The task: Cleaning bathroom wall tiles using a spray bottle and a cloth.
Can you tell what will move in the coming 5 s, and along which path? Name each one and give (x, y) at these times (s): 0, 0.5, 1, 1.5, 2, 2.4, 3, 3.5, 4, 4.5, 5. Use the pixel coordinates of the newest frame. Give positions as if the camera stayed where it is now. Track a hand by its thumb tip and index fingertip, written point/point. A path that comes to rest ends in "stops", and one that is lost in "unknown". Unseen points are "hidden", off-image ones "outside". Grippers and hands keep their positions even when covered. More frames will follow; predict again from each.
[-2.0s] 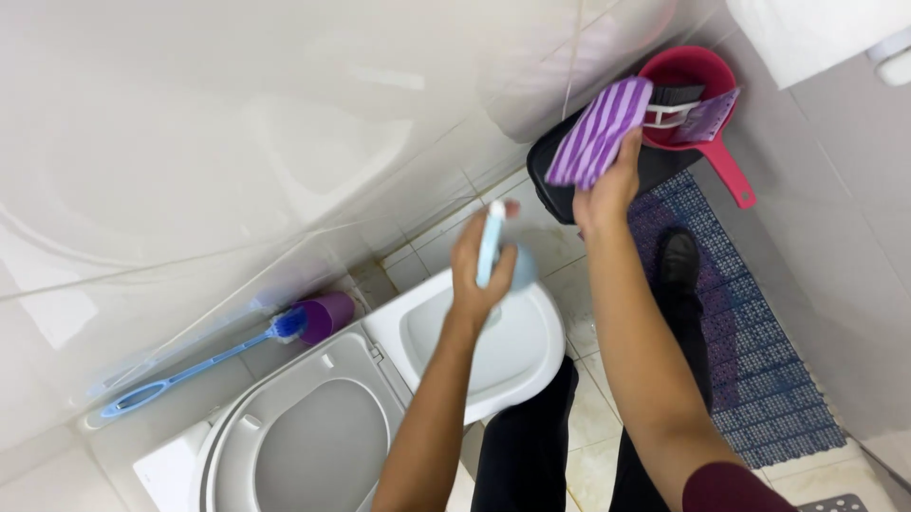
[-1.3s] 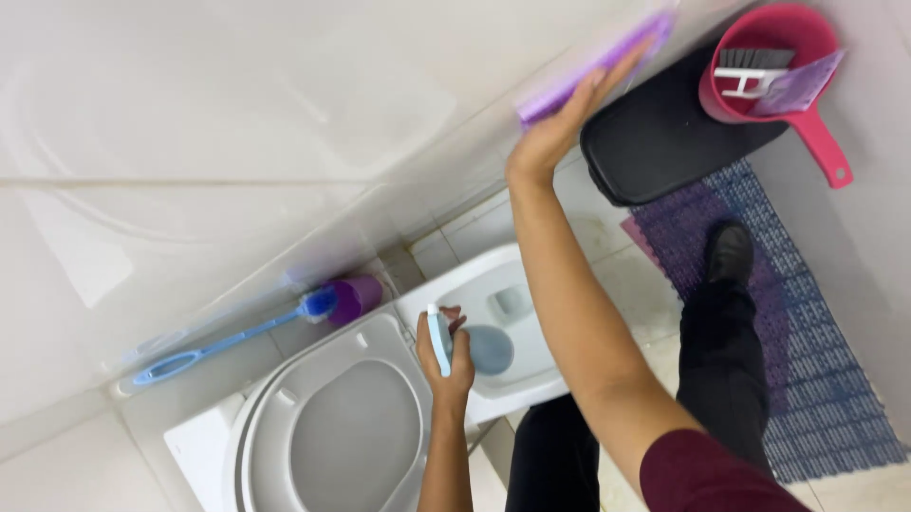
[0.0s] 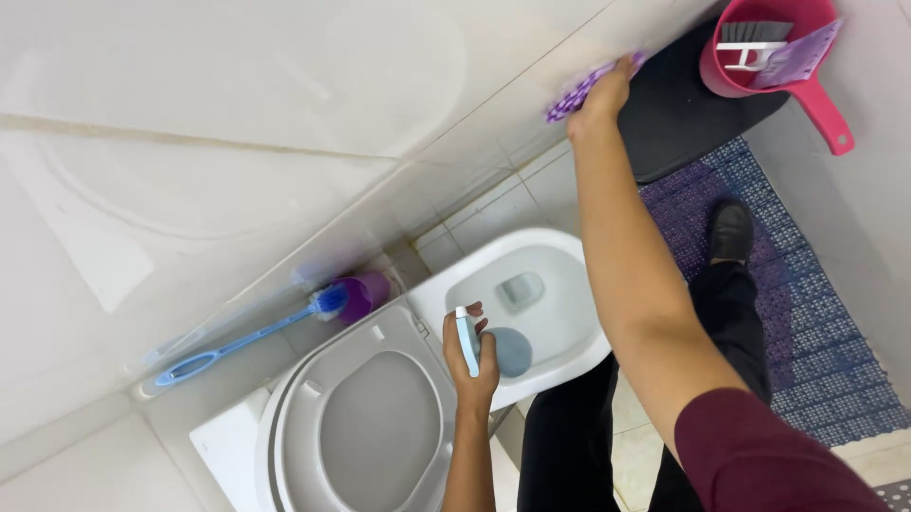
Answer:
purple striped cloth: (581, 92) (541, 131) (531, 244) (728, 392) outside (382, 418) (443, 322) (262, 214) (325, 213) (293, 203) (293, 206)
light blue spray bottle: (491, 347) (486, 340) (489, 367) outside outside (459, 457) (476, 244) (524, 231) (539, 211) (554, 205) (568, 189)
left hand: (482, 335)/(476, 306) (476, 329)/(469, 303) (480, 352)/(469, 321) outside/(758, 462) outside (475, 474)/(405, 441) (431, 336)/(428, 314) (268, 231)/(248, 232) (336, 209)/(324, 215) (325, 187)/(294, 205) (309, 200)/(292, 207)
right hand: (628, 54)/(619, 42) (556, 117)/(570, 104) (555, 208)/(520, 216) (709, 366)/(637, 351) outside (469, 481)/(422, 409) (461, 240)/(439, 221) (509, 231)/(484, 211) (523, 220)/(498, 200) (533, 205)/(510, 186) (548, 192)/(531, 176)

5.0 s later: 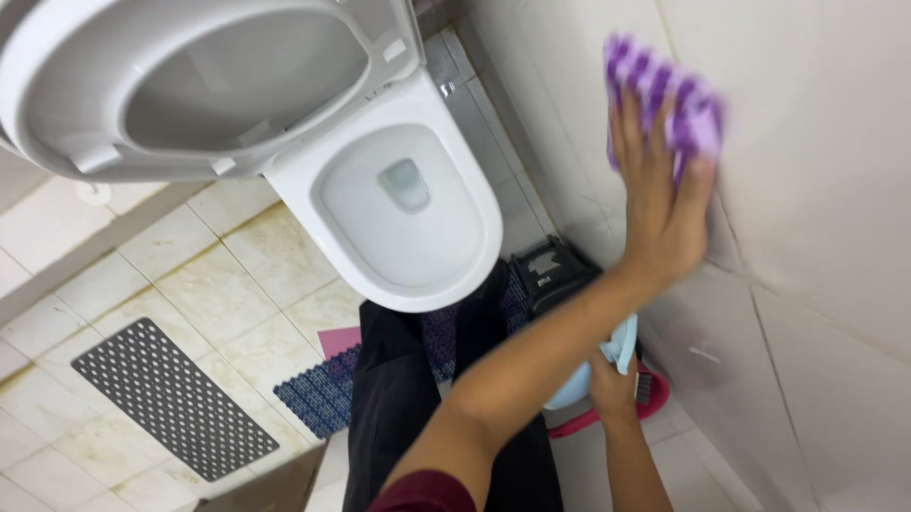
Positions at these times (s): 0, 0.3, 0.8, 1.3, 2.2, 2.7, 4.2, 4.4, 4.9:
purple striped cloth: (663, 102) (532, 70) (531, 66) (398, 228) outside outside outside outside (446, 160)
light blue spray bottle: (591, 370) (575, 373) (597, 373) (442, 65) (483, 241) (473, 233) (491, 249) (492, 246) (466, 266)
left hand: (691, 157)/(647, 85) (549, 86)/(531, 77) (496, 66)/(503, 49) (381, 225)/(392, 207) outside outside outside outside (422, 135)/(442, 140)
right hand: (584, 349)/(595, 324) (581, 354)/(594, 316) (603, 349)/(619, 317) (442, 8)/outside (480, 209)/(477, 191) (473, 202)/(471, 183) (487, 219)/(486, 196) (490, 219)/(495, 211) (473, 239)/(485, 208)

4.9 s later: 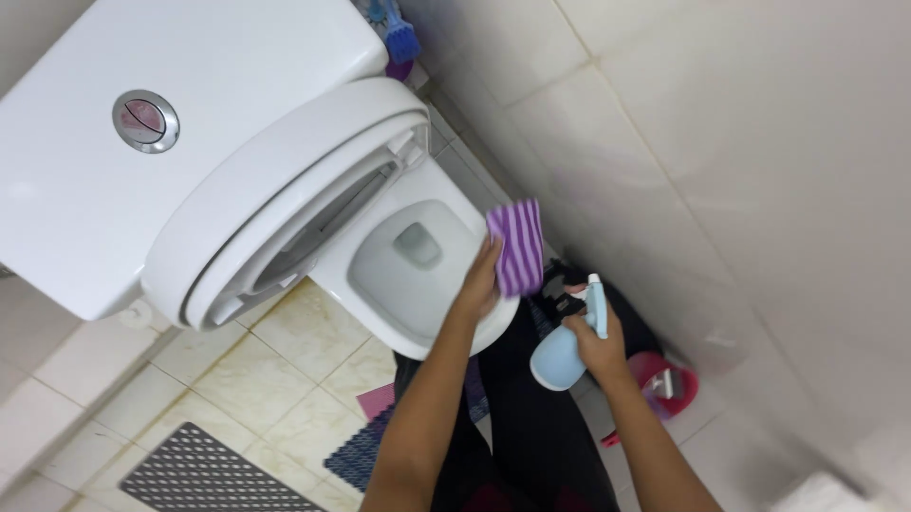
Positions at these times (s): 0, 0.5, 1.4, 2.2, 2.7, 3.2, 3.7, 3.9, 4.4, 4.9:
purple striped cloth: (517, 247) (463, 363) (694, 171) (605, 167) (608, 184) (623, 210) (525, 414) (482, 508) outside outside
light blue spray bottle: (568, 346) (542, 447) (602, 332) (610, 339) (596, 346) (604, 345) (603, 411) (550, 477) outside outside
left hand: (497, 235)/(503, 226) (456, 355)/(459, 340) (708, 191)/(686, 148) (627, 180)/(605, 158) (603, 180)/(612, 179) (622, 212)/(616, 208) (522, 425)/(522, 393) outside/(477, 491) outside outside
right hand: (568, 321)/(570, 291) (546, 424)/(553, 384) (600, 297)/(608, 275) (597, 307)/(602, 292) (596, 323)/(596, 309) (609, 327)/(610, 311) (592, 400)/(584, 365) (539, 471)/(515, 438) outside outside

